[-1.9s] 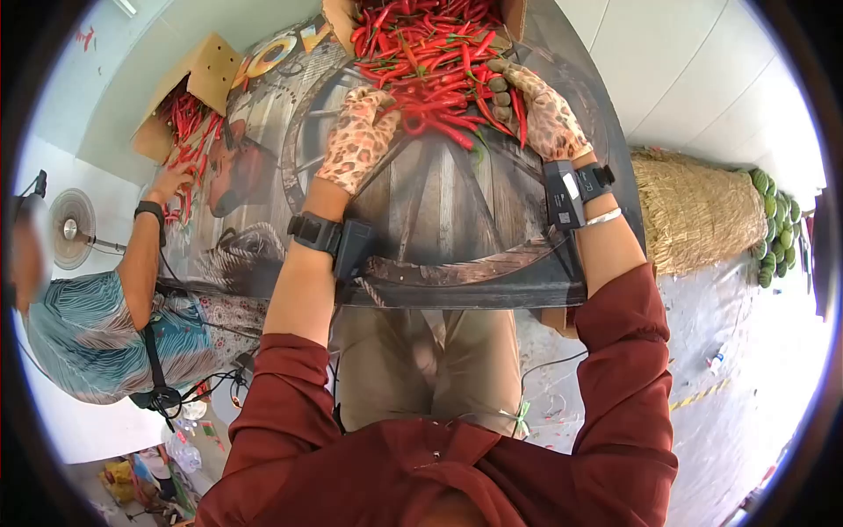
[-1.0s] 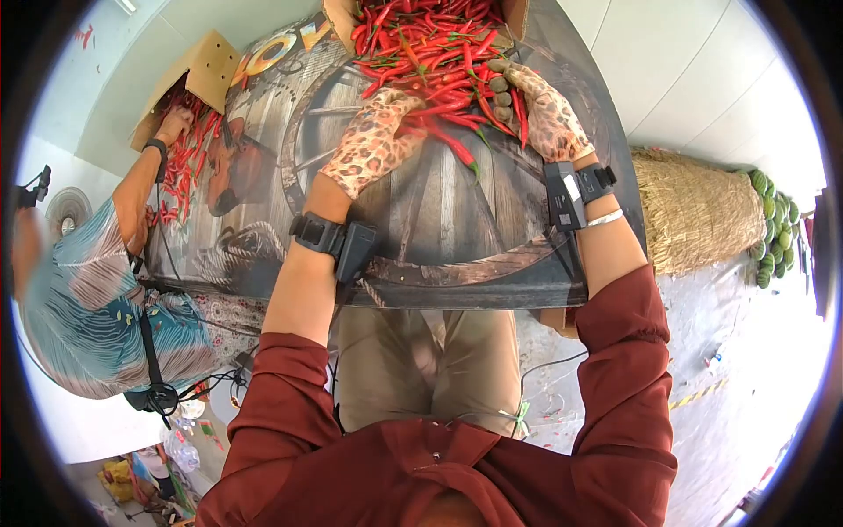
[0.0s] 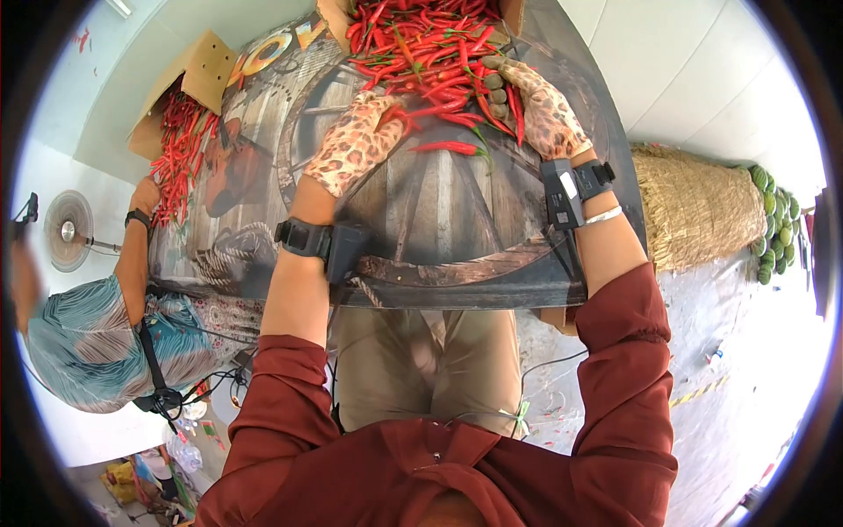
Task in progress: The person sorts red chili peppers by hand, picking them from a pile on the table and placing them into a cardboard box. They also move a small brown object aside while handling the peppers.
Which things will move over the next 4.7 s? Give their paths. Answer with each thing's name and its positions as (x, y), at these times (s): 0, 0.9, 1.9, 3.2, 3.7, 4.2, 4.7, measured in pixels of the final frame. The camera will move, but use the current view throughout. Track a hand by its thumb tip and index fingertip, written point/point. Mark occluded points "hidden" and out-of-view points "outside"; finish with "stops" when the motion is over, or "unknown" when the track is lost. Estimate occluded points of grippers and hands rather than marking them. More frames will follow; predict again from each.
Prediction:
bunch of red chili peppers: (398, 119) (388, 113) (402, 102) (439, 121) (443, 125) (452, 130) (450, 129)
red chili with green stem: (449, 146) (449, 146) (429, 98) hidden hidden hidden hidden
left hand: (398, 125)/(394, 104) (395, 120)/(382, 103) (410, 116)/(395, 97) (440, 134)/(428, 106) (442, 137)/(442, 107) (453, 148)/(458, 108) (448, 146)/(442, 110)

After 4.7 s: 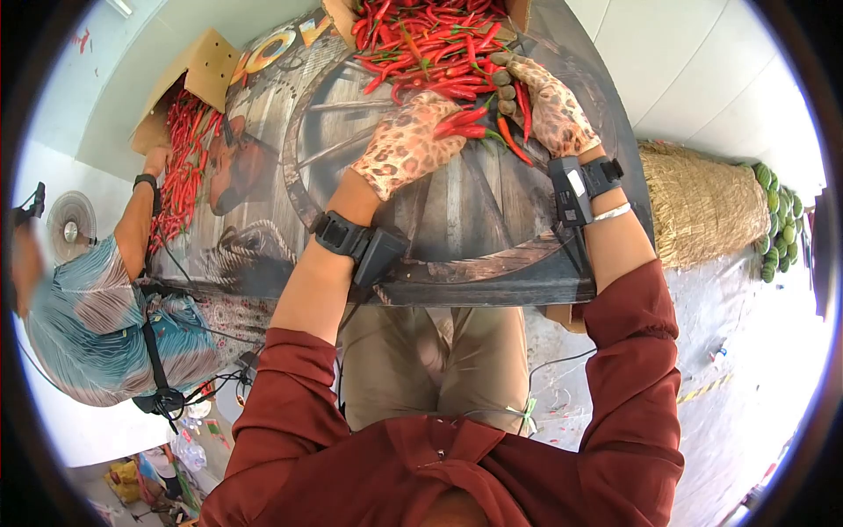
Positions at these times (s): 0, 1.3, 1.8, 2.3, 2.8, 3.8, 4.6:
bunch of red chili peppers: (460, 125) (453, 119) (451, 118) (453, 119) (444, 106) (422, 88) (460, 99)
small handful of red chili peppers: (523, 107) (524, 107) (524, 108) (522, 106) (522, 108) (522, 106) (495, 119)
red chili with green stem: hidden (417, 181) (421, 178) (421, 178) (421, 178) (432, 151) (463, 162)
left hand: (458, 143)/(451, 106) (461, 137)/(456, 105) (456, 136)/(449, 103) (457, 140)/(447, 108) (448, 128)/(431, 97) (436, 103)/(428, 84) (473, 130)/(466, 96)
right hand: (517, 66)/(490, 57) (516, 64)/(491, 59) (515, 66)/(491, 60) (514, 68)/(490, 60) (515, 67)/(490, 60) (516, 68)/(490, 61) (497, 72)/(470, 58)

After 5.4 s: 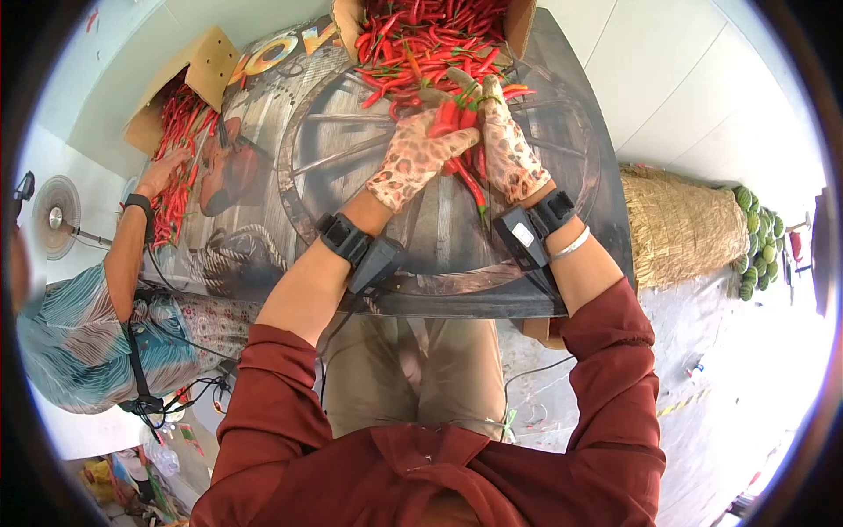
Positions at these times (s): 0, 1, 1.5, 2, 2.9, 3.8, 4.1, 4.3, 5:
bunch of red chili peppers: (453, 121) (452, 109) (463, 108) (467, 118) (478, 122) stops
right hand: (494, 80)/(442, 78) (443, 123)/(434, 102) (461, 108)/(446, 105) (478, 100)/(460, 94) (495, 89)/(479, 89) (484, 100)/(461, 98) stops

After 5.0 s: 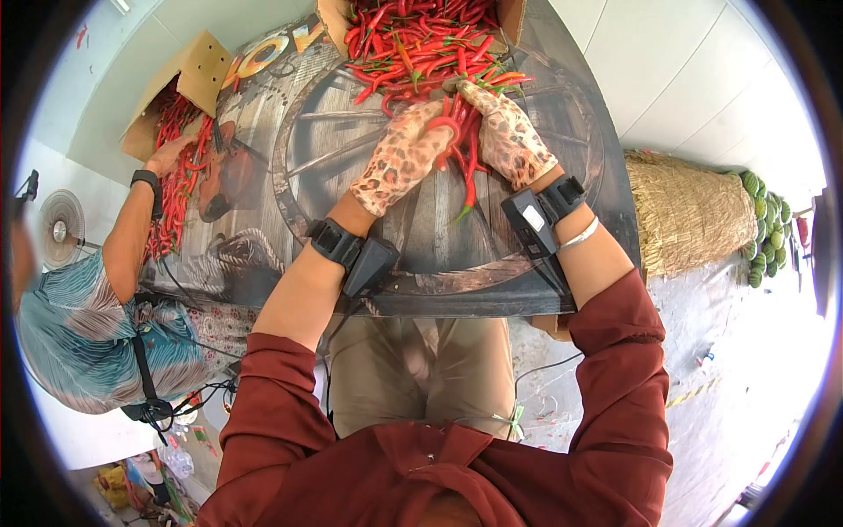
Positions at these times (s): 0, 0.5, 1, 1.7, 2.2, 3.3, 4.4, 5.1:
left hand: (443, 134)/(441, 115) (450, 131)/(446, 113) (442, 145)/(451, 129) (448, 136)/(448, 115) (440, 133)/(442, 115) (435, 132)/(445, 113) (431, 137)/(438, 117) (429, 135)/(435, 116)
right hand: (469, 92)/(448, 90) (474, 86)/(454, 85) (472, 87)/(455, 84) (456, 96)/(444, 91) (456, 104)/(445, 96) (468, 94)/(453, 89) (453, 101)/(442, 95) (447, 105)/(438, 97)

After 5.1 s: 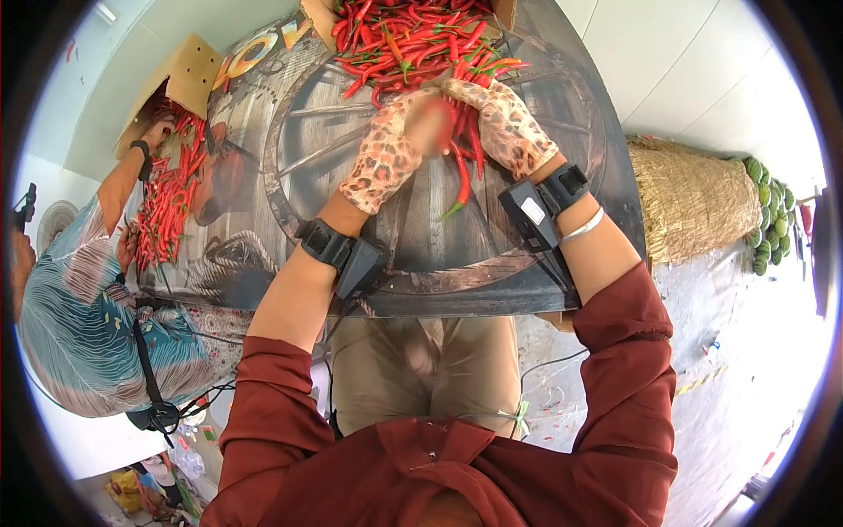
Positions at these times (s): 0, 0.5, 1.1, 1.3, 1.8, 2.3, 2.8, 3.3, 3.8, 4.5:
bunch of red chili peppers: (464, 119) (469, 112) (469, 111) (465, 116) (465, 120) (482, 107) stops
orange-red chili pepper: hidden hidden hidden hidden hidden (461, 149) (461, 149) (482, 163) (493, 163) (493, 163)
red chili with green stem: (464, 180) (464, 180) (464, 180) (464, 180) (464, 180) (464, 180) (468, 189) (472, 156) (467, 140) (473, 130)
left hand: (434, 120)/(440, 100) (428, 116)/(441, 98) (426, 101)/(433, 80) (427, 103)/(430, 79) (431, 110)/(436, 86) (439, 129)/(443, 110) (478, 170)/(454, 108) (470, 179)/(468, 139) (466, 164)/(462, 141) (470, 166)/(465, 144)
right hand: (452, 87)/(442, 80) (465, 76)/(448, 74) (465, 78)/(451, 74) (455, 84)/(443, 76) (451, 94)/(444, 93) (482, 71)/(464, 68) (486, 69)/(467, 66) (490, 66)/(469, 62) (488, 68)/(470, 62) (484, 71)/(468, 64)

